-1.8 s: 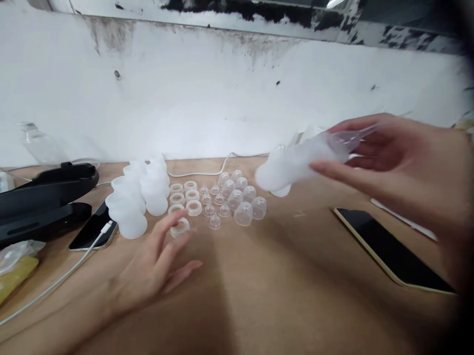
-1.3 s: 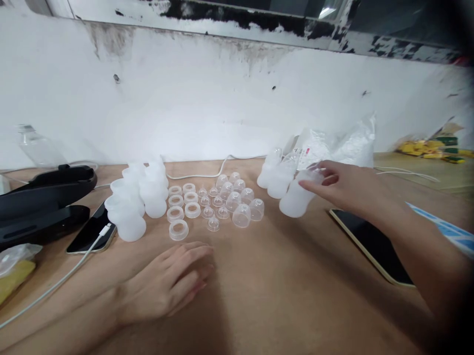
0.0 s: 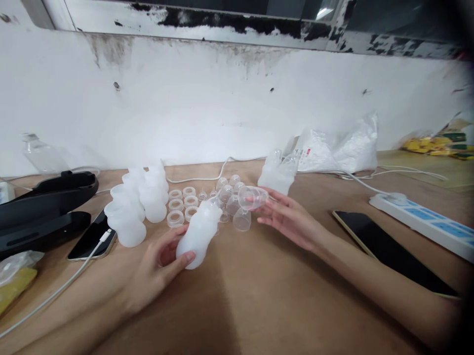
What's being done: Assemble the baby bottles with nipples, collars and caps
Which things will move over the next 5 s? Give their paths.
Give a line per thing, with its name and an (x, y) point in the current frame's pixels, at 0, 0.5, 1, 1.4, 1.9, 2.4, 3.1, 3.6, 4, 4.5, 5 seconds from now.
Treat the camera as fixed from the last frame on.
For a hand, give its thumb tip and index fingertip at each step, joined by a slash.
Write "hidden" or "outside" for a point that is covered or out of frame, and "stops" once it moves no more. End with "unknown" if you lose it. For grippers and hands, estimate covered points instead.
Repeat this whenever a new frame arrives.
frosted baby bottle with collar and nipple: (199, 235) (202, 244) (200, 241) (201, 247) (302, 180) (302, 193) (298, 192) (294, 195) stops
clear dome cap: (251, 198) (252, 207) (247, 231) (241, 239) (368, 157) (322, 173) (317, 170) (308, 175) stops
left hand: (195, 248)/(196, 226) (193, 254)/(200, 229) (189, 249)/(200, 229) (191, 254)/(200, 234) (193, 272)/(192, 230) (206, 300)/(216, 266) (208, 301)/(217, 268) (192, 318)/(206, 249) (193, 316)/(207, 251) stops
right hand: (265, 198)/(257, 189) (261, 213)/(256, 196) (252, 240)/(238, 215) (244, 248)/(232, 224) (353, 158)/(336, 147) (310, 176)/(310, 169) (304, 175)/(307, 164) (221, 301)/(203, 248) (220, 295)/(204, 255) unknown

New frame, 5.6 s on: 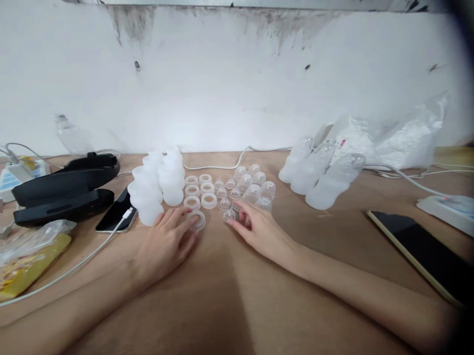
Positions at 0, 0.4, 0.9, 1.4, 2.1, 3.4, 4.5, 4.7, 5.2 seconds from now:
translucent collar ring: (196, 221) (204, 225) (203, 214) (207, 217) (214, 221) (216, 238) (220, 241) (218, 236) (220, 225)
clear silicone nipple: (230, 216) (226, 219) (235, 208) (233, 207) (215, 220) (216, 230) (221, 232) (218, 227) (224, 217)
left hand: (194, 231)/(200, 216) (206, 233)/(207, 217) (205, 225)/(201, 206) (209, 228)/(203, 212) (218, 234)/(212, 219) (206, 239)/(209, 237) (212, 240)/(214, 239) (208, 238)/(209, 233) (211, 241)/(214, 213)
right hand: (232, 222)/(230, 204) (230, 224)/(222, 216) (238, 216)/(236, 200) (238, 215)/(234, 200) (226, 239)/(211, 231) (227, 241)/(219, 238) (228, 239)/(224, 239) (221, 241)/(225, 236) (222, 235)/(233, 215)

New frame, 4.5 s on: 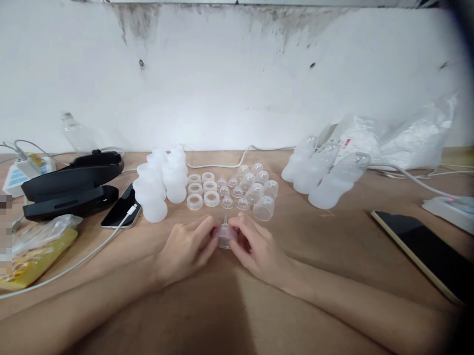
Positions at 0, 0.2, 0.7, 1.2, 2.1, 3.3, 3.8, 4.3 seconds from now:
translucent collar ring: (224, 238) (222, 233) (223, 222) (245, 227) (247, 225) (243, 226) (245, 231) (246, 225)
clear silicone nipple: (224, 229) (222, 224) (228, 214) (253, 222) (256, 222) (255, 226) (257, 231) (259, 226)
frosted baby bottle body: (151, 199) (151, 199) (151, 199) (150, 197) (201, 213) (209, 228) (210, 231) (213, 223)
left hand: (215, 237)/(217, 236) (212, 235)/(212, 230) (215, 238)/(218, 210) (160, 209)/(141, 192) (200, 228)/(199, 206) (205, 240)/(215, 217) (202, 245)/(216, 228) (194, 240)/(201, 208)
right hand: (232, 236)/(228, 236) (224, 238)/(228, 233) (225, 232)/(236, 212) (248, 238)/(256, 213) (248, 236)/(245, 214) (241, 241)/(241, 217) (241, 244)/(235, 219) (243, 241)/(237, 215)

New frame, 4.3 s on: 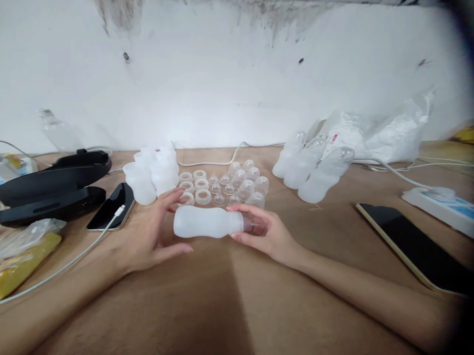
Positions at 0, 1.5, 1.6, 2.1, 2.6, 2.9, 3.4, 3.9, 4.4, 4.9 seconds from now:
translucent collar ring: (236, 222) (236, 225) (237, 226) (226, 208) (218, 196) (220, 197) (221, 200) (233, 215) (235, 220) (293, 193)
clear silicone nipple: (248, 223) (248, 226) (249, 227) (238, 205) (229, 192) (231, 194) (232, 197) (244, 213) (247, 218) (311, 184)
frosted baby bottle body: (203, 222) (204, 227) (205, 228) (195, 216) (189, 207) (190, 207) (191, 209) (201, 220) (204, 224) (255, 215)
clear dome cap: (256, 201) (256, 201) (256, 201) (254, 204) (255, 203) (253, 197) (251, 199) (245, 213) (247, 218) (318, 181)
left hand: (183, 239)/(189, 207) (187, 243)/(197, 215) (182, 241)/(197, 219) (185, 235)/(182, 207) (180, 223)/(175, 200) (180, 224)/(177, 201) (183, 226)/(179, 204) (190, 236)/(188, 209) (196, 242)/(194, 212) (193, 249)/(197, 208)
right hand: (232, 238)/(226, 213) (233, 239)/(225, 212) (233, 240)/(225, 213) (263, 211)/(256, 194) (261, 204)/(258, 191) (264, 195)/(255, 192) (262, 200)/(256, 191) (246, 226)/(242, 203) (245, 231)/(240, 208) (310, 199)/(305, 171)

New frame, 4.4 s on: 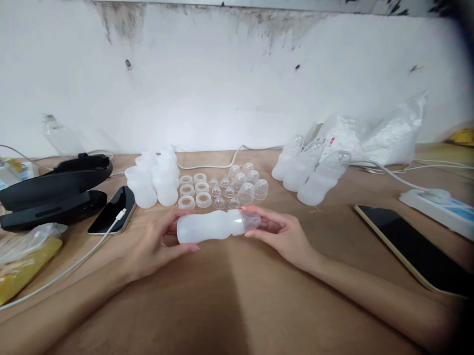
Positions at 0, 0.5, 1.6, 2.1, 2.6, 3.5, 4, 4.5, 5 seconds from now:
translucent collar ring: (236, 223) (293, 196) hidden (362, 182) stops
clear silicone nipple: (247, 221) (311, 187) hidden (373, 175) stops
frosted baby bottle body: (205, 227) (255, 218) hidden (340, 201) stops
clear dome cap: (247, 221) (317, 185) hidden (375, 175) stops
translucent collar ring: (203, 200) (203, 200) (203, 200) (203, 200) (203, 200) (203, 200) (204, 210) (207, 228) (198, 217)
clear silicone nipple: (235, 202) (235, 202) (235, 202) (235, 202) (235, 202) (235, 202) (236, 203) (227, 233) (231, 215)
left hand: (197, 245)/(196, 215) (195, 252)/(199, 211) (198, 251)/(202, 222) (197, 288)/(213, 229) (196, 285)/(212, 230) (199, 277)/(211, 231) (207, 230)/(210, 213) (208, 237)/(215, 222) (200, 227)/(201, 209)
right hand: (246, 234)/(241, 211) (310, 202)/(304, 175) unknown

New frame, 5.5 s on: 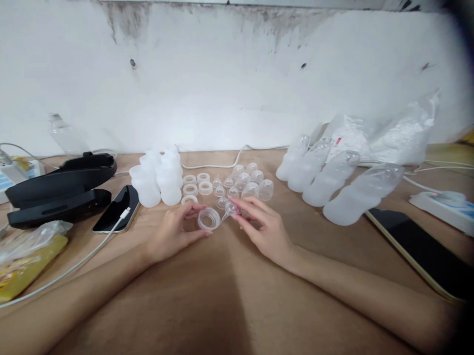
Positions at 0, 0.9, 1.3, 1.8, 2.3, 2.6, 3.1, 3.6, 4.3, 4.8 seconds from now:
translucent collar ring: (209, 219) (214, 224) (218, 222) (221, 233) (215, 228) (215, 229) (216, 230) (216, 223) (218, 231) (218, 224)
clear silicone nipple: (231, 209) (216, 223) (218, 219) (221, 230) (215, 220) (215, 222) (216, 221) (216, 216) (218, 227) (221, 215)
left hand: (210, 233)/(207, 212) (215, 235)/(215, 215) (216, 224)/(213, 205) (218, 227)/(217, 230) (212, 233)/(206, 227) (213, 232)/(208, 229) (206, 231)/(206, 230) (214, 226)/(208, 222) (214, 228)/(212, 229) (209, 224)/(207, 205)
right hand: (238, 213)/(226, 198) (229, 237)/(215, 223) (220, 218)/(215, 211) (222, 225)/(222, 229) (223, 235)/(221, 226) (223, 233)/(222, 227) (226, 235)/(222, 227) (220, 227)/(223, 219) (220, 225)/(226, 227) (221, 227)/(223, 205)

